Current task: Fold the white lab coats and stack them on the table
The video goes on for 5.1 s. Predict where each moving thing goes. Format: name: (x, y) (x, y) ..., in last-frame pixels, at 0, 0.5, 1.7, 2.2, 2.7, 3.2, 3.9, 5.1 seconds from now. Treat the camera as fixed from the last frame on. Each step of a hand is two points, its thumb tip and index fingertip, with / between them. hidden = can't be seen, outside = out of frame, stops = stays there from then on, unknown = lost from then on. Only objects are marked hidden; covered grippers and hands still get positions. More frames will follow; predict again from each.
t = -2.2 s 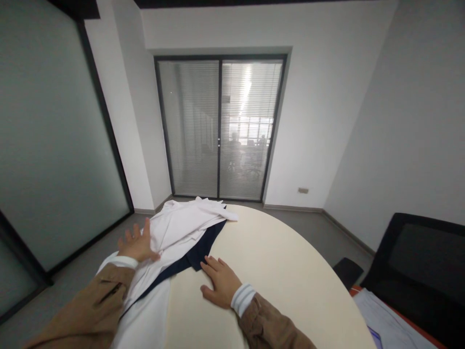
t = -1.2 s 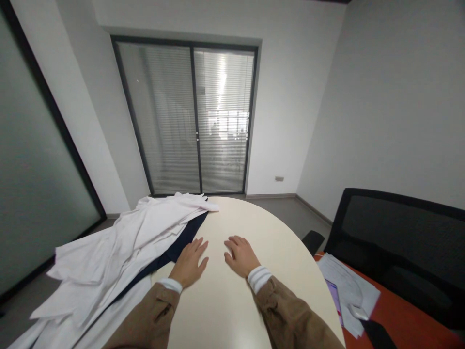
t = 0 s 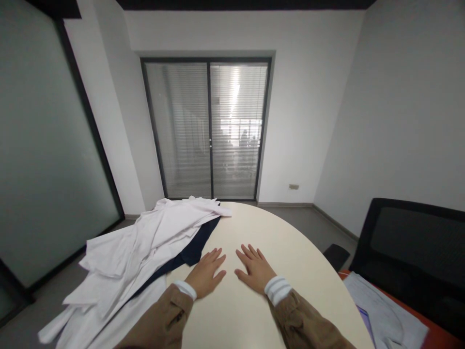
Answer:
white lab coat: (142, 240) (142, 240) (142, 240) (142, 240) (141, 239) (172, 248) (220, 258) (233, 263)

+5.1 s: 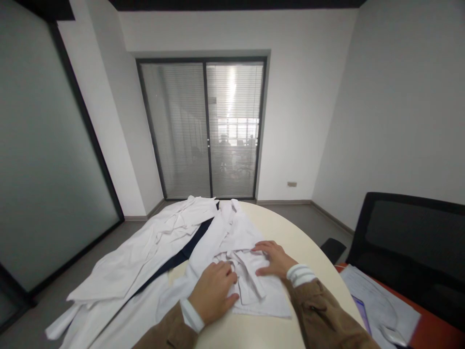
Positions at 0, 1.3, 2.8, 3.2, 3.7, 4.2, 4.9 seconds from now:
white lab coat: (232, 257) (240, 279) (237, 281) (244, 281) stops
left hand: (237, 295)/(236, 286) (226, 262)/(228, 254) (192, 280)/(204, 253) (228, 272)/(230, 254) (211, 255)/(211, 243) (213, 251)/(215, 243) (209, 240)/(217, 246)
right hand: (259, 272)/(253, 251) (257, 247)/(249, 244) (267, 252)/(262, 249) (284, 285)/(276, 263) (295, 295)/(283, 273) (278, 266)/(269, 251) (233, 257)/(231, 254)

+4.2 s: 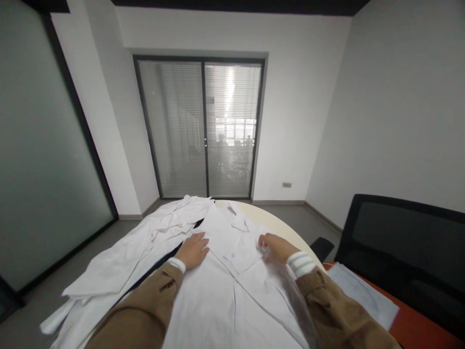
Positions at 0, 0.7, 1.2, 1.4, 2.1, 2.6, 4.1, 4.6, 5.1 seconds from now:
white lab coat: (234, 276) (234, 277) (233, 272) (233, 272) (239, 269) (237, 260) (237, 253) stops
left hand: (207, 249)/(210, 241) (204, 238)/(212, 244) (213, 251)/(214, 241) (213, 249)/(212, 243) (215, 253)/(215, 246) (214, 251)/(216, 243) (211, 249)/(216, 246) (205, 244)/(208, 248) (210, 247)/(213, 248)
right hand: (269, 263)/(261, 249) (226, 254)/(224, 251) (255, 237)/(250, 236) (269, 246)/(259, 238) (280, 235)/(275, 235) (250, 218)/(250, 215) (270, 210)/(272, 210) (268, 215)/(267, 220) unknown

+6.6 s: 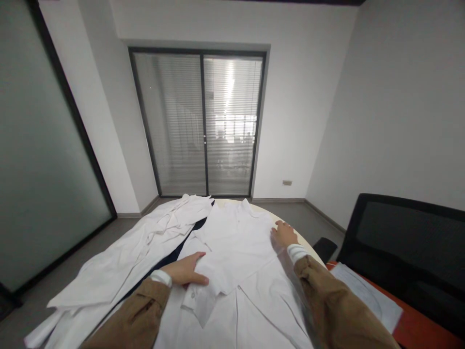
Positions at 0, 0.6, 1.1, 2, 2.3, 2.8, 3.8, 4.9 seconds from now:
white lab coat: (238, 273) (236, 276) (237, 273) (235, 271) (235, 272) (239, 274) (245, 276) (234, 256)
left hand: (205, 281)/(206, 253) (198, 255)/(200, 248) (196, 238)/(199, 236) (195, 241)/(195, 232) (194, 242)/(194, 232) (197, 247)/(196, 235) (196, 264)/(198, 248) (198, 234)/(197, 237)
right hand: (274, 229)/(276, 225) (257, 247)/(260, 237) (279, 282)/(286, 277) (259, 237)/(262, 233) (250, 246)/(254, 235) (250, 242)/(256, 233) (219, 268)/(221, 246) (217, 212)/(220, 211)

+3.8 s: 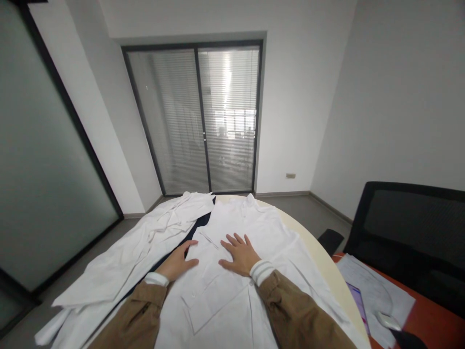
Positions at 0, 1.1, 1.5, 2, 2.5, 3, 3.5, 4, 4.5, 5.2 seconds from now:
white lab coat: (246, 271) (235, 252) (231, 251) (235, 256) (241, 261) (244, 260) (259, 261) stops
left hand: (196, 261)/(198, 244) (198, 231)/(198, 234) (195, 231)/(196, 233) (194, 231)/(196, 231) (197, 233)/(197, 225) (208, 238)/(211, 226) (233, 238)/(235, 226) (227, 302)/(222, 271) (248, 327)/(255, 289) (245, 329)/(260, 338)
right hand: (219, 264)/(221, 242) (217, 208)/(220, 207) (214, 207)/(212, 202) (222, 221)/(226, 211) (235, 226)/(239, 217) (222, 249)/(222, 234) (239, 222)/(234, 223) (237, 235)/(237, 224) (241, 229)/(241, 223) (242, 229)/(241, 224)

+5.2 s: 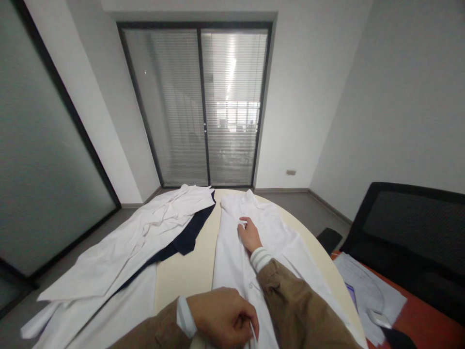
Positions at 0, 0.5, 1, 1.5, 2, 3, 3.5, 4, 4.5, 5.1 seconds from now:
white lab coat: (259, 264) (258, 261) (257, 262) (255, 258) (252, 246) (251, 243) (254, 251) (255, 260) (256, 264) (257, 265)
left hand: (242, 334)/(257, 344) (254, 344)/outside outside (243, 296)/(243, 260) (243, 296)/(242, 260) (243, 296)/(243, 258) (242, 287)/(244, 255) (235, 288)/(239, 258) (243, 290)/(246, 260) (244, 296)/(252, 272)
right hand: (241, 226)/(240, 220) (244, 229)/(240, 224) (242, 241)/(239, 233) (232, 221)/(236, 217) (224, 207)/(227, 203) (222, 205)/(223, 199) (228, 228)/(229, 228) (264, 218)/(264, 209) (274, 231)/(285, 236) (278, 231)/(284, 234)

